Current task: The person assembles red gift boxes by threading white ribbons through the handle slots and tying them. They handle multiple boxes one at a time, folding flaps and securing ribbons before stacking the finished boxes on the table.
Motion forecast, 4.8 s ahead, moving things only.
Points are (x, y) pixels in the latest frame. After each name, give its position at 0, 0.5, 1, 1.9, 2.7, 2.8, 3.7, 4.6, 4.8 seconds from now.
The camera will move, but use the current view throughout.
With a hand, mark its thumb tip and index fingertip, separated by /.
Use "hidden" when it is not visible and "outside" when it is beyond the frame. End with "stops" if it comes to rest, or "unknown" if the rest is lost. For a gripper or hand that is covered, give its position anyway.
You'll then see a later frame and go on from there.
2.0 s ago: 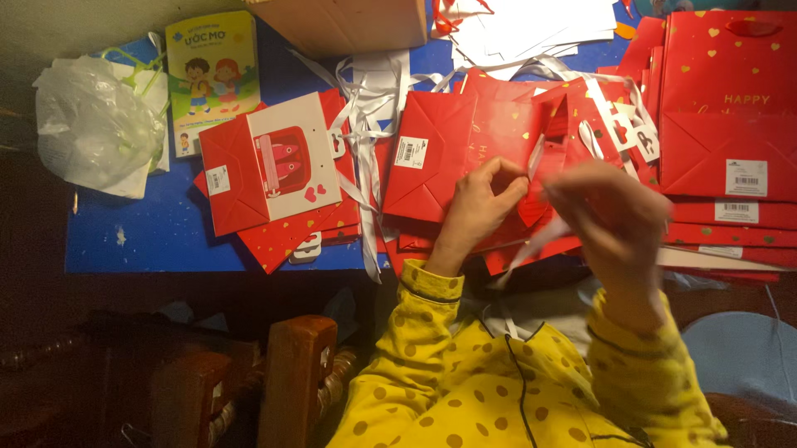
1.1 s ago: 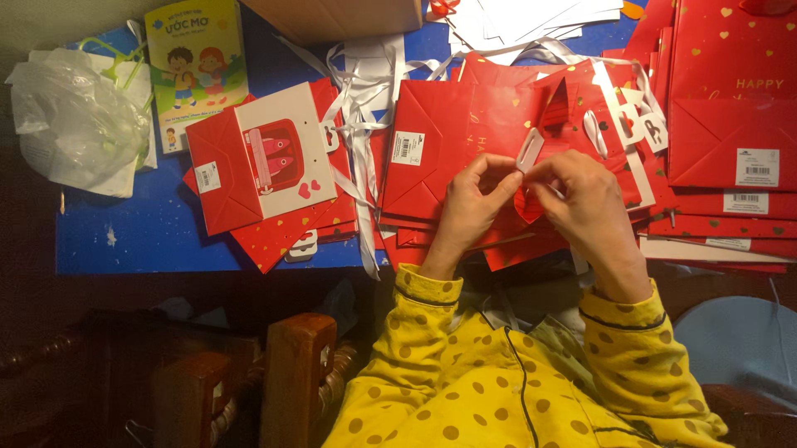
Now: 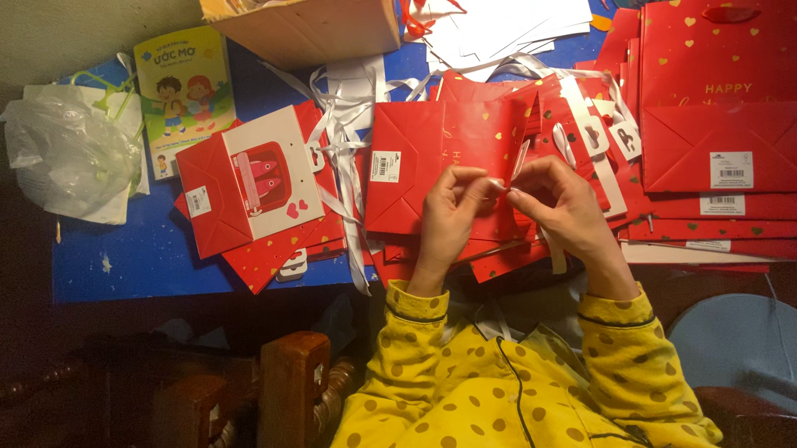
red gift bag with gold hearts: (451, 168) (395, 199) (356, 217) (338, 224) stops
white satin ribbon: (549, 236) (473, 253) (399, 234) (370, 238) (357, 235) (349, 235) (346, 238) (343, 244) (337, 244)
left hand: (482, 184)/(482, 174) (437, 220)/(436, 218) (382, 234)/(388, 225) (359, 237)/(369, 228) (367, 241)/(371, 236) (362, 238)/(367, 235) (366, 236)/(367, 232) (372, 240)/(376, 238) (356, 232)/(363, 233)
right hand: (510, 198)/(515, 181) (452, 224)/(453, 208) (405, 239)/(406, 224) (386, 244)/(386, 230) (385, 244)/(386, 230) (382, 244)/(382, 231) (388, 244)/(389, 230) stops

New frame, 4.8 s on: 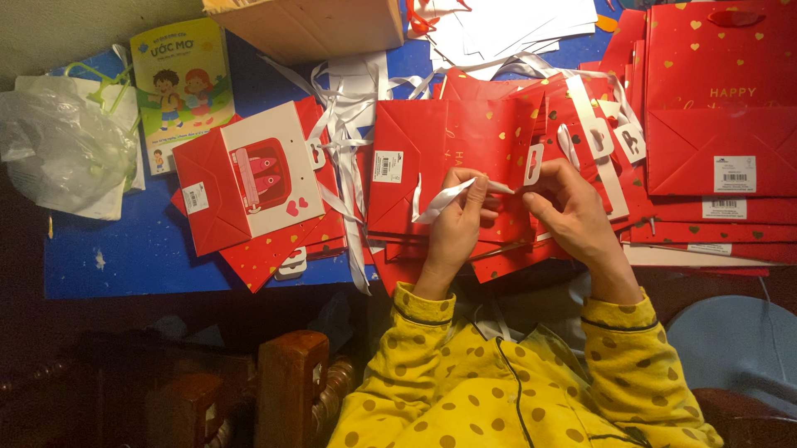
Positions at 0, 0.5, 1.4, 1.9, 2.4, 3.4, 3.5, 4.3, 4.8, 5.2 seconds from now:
red gift bag with gold hearts: (455, 168) (451, 168) (456, 164) (454, 170) (445, 176) (437, 174) (437, 171) (437, 179) (440, 181) (444, 182)
white satin ribbon: (448, 198) (447, 194) (437, 132) (436, 108) (472, 203) (476, 235) (474, 236) (465, 248) (457, 257) (462, 255)
left hand: (483, 178)/(486, 183) (484, 186)/(487, 181) (383, 97)/(391, 84) (387, 51)/(386, 28) (459, 179)/(464, 150) (483, 141)/(480, 133) (484, 141)/(480, 130) (483, 153)/(484, 139) (477, 153)/(478, 136) (485, 158)/(486, 135)
right hand: (527, 197)/(527, 181) (524, 196)/(536, 141) (532, 192)/(518, 186) (523, 184)/(508, 180) (518, 174)/(534, 111) (514, 178)/(514, 120) (516, 181)/(510, 125) (500, 195)/(495, 143) (515, 149)/(494, 126) (508, 148)/(504, 136)

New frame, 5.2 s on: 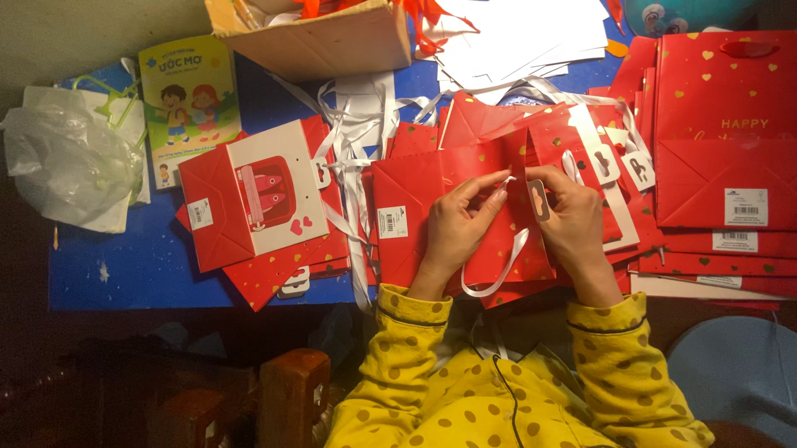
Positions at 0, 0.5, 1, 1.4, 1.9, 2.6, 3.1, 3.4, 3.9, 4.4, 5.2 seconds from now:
red gift bag with gold hearts: (461, 214) (466, 214) (467, 210) (472, 210) (476, 212) (477, 209) (481, 206) (483, 205) stops
white satin ribbon: (477, 290) (484, 279) (483, 264) (482, 260) (480, 235) (508, 200) (486, 182) (484, 173) (501, 208) (484, 191) (493, 192)
left hand: (504, 193)/(505, 171) (503, 195)/(506, 178) (514, 204)/(513, 175) (500, 179)/(516, 171) (494, 196)/(497, 166) (507, 191)/(509, 147) (476, 179)/(463, 141) (493, 180)/(491, 141) (549, 232)/(551, 165) (552, 229)/(538, 161) (488, 190)/(489, 171)
right hand: (526, 184)/(523, 171) (537, 182)/(543, 164) (549, 170)/(548, 165) (547, 176)/(551, 155) (554, 175)/(550, 161) (551, 180)/(553, 163) (552, 177)/(562, 165) (555, 180)/(566, 162) (567, 173)/(568, 160) (571, 172)/(569, 158) (582, 157)/(584, 152)

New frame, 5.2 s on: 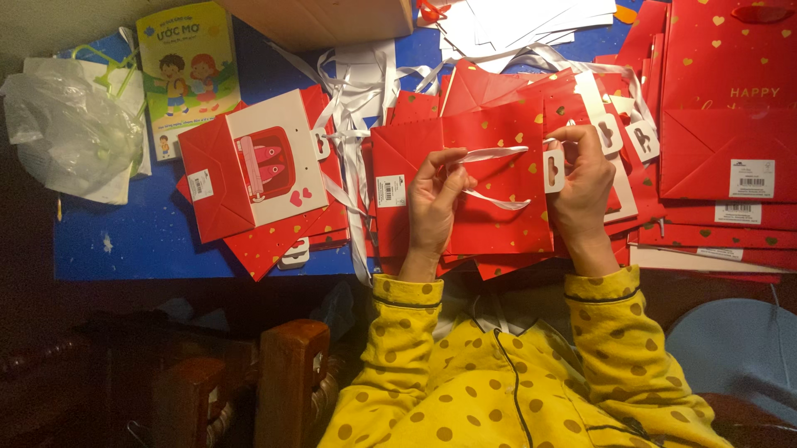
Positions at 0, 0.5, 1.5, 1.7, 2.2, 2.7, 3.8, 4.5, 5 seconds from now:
white satin ribbon: (467, 174) (456, 173) (465, 178) (466, 178) (467, 178) (480, 185) (482, 187) (482, 194) (492, 187)
left hand: (462, 172)/(463, 154) (467, 172)/(464, 145) (460, 161)/(473, 150) (461, 162)/(473, 151) (464, 162)/(475, 152) (486, 159)/(496, 152) (490, 165)/(496, 155) (490, 167)/(495, 155) (491, 176)/(492, 154)
right hand: (550, 141)/(552, 136) (543, 154)/(542, 130) (529, 159)/(543, 147) (532, 157)/(540, 133) (528, 158)/(532, 143) (539, 151)/(543, 126) (536, 156)/(535, 145) (529, 154)/(530, 138) (544, 144)/(545, 128)

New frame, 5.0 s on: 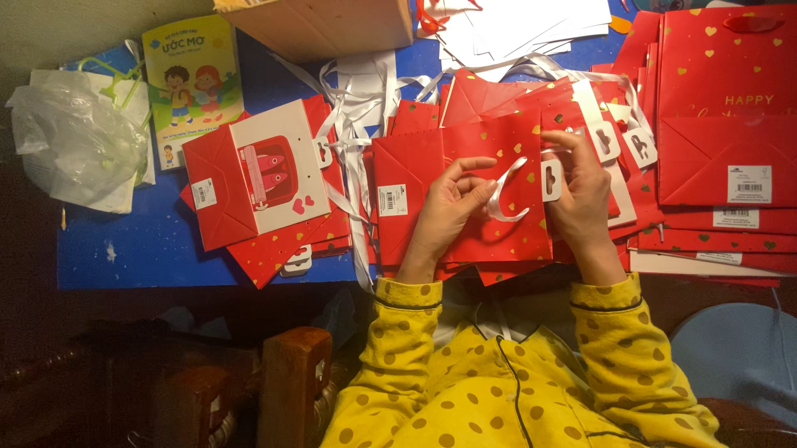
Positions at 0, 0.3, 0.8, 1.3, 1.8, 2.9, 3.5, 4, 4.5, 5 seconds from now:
red gift bag with gold hearts: (461, 192) (460, 192) (459, 192) (460, 191) (459, 193) (456, 191) (454, 193) (450, 194) (447, 183) (473, 143)
white satin ribbon: (494, 197) (494, 196) (500, 189) (509, 183) (519, 182) (520, 178) (516, 177) (523, 155) (530, 154) (520, 191)
left hand: (493, 185)/(494, 163) (492, 185)/(493, 163) (492, 185)/(494, 163) (499, 198)/(496, 161) (499, 192)/(499, 166) (551, 215)/(514, 157) (534, 215)/(507, 152) (525, 198)/(495, 150) (506, 193)/(511, 157) (536, 228)/(550, 187)
right hand: (546, 154)/(546, 138) (531, 165)/(531, 150) (533, 166)/(541, 138) (543, 157)/(547, 146) (542, 158)/(546, 149) (548, 156)/(554, 119) (528, 170)/(531, 141) (518, 179)/(511, 156) (528, 177)/(523, 146) (528, 221)/(520, 189)

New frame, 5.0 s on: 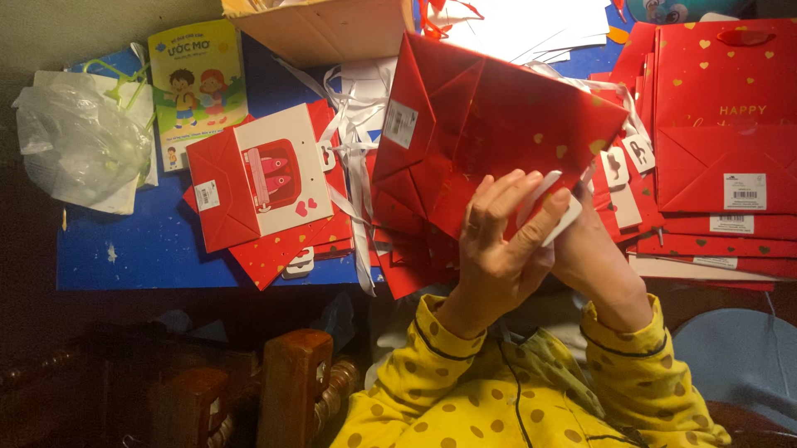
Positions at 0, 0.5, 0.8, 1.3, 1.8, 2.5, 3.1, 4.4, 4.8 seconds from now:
red gift bag with gold hearts: (488, 147) (515, 155) (481, 161) (480, 158) (449, 143) (449, 143) (449, 143) hidden hidden
white satin ribbon: (538, 197) (551, 190) (541, 180) (544, 174) (510, 157) (510, 157) (510, 157) hidden hidden
red and white gift bag with pink picture: (259, 177) (259, 177) (259, 177) (259, 177) (259, 177) (248, 156) (237, 156) (480, 123) (479, 114)
left hand: (547, 235)/(563, 193) (554, 232)/(564, 185) (580, 238)/(559, 171) (500, 216)/(502, 193) (354, 179)/(340, 163) (328, 160)/(297, 140) (303, 159)/(296, 153) (514, 169)/(510, 168) (523, 171)/(519, 165)
right hand: (534, 227)/(527, 194) (537, 248)/(539, 228) (600, 214)/(603, 210) (494, 213)/(491, 182) (454, 207)/(449, 190) (336, 180)/(329, 134) (367, 138)/(355, 124) (547, 165)/(549, 159) (550, 166)/(555, 162)

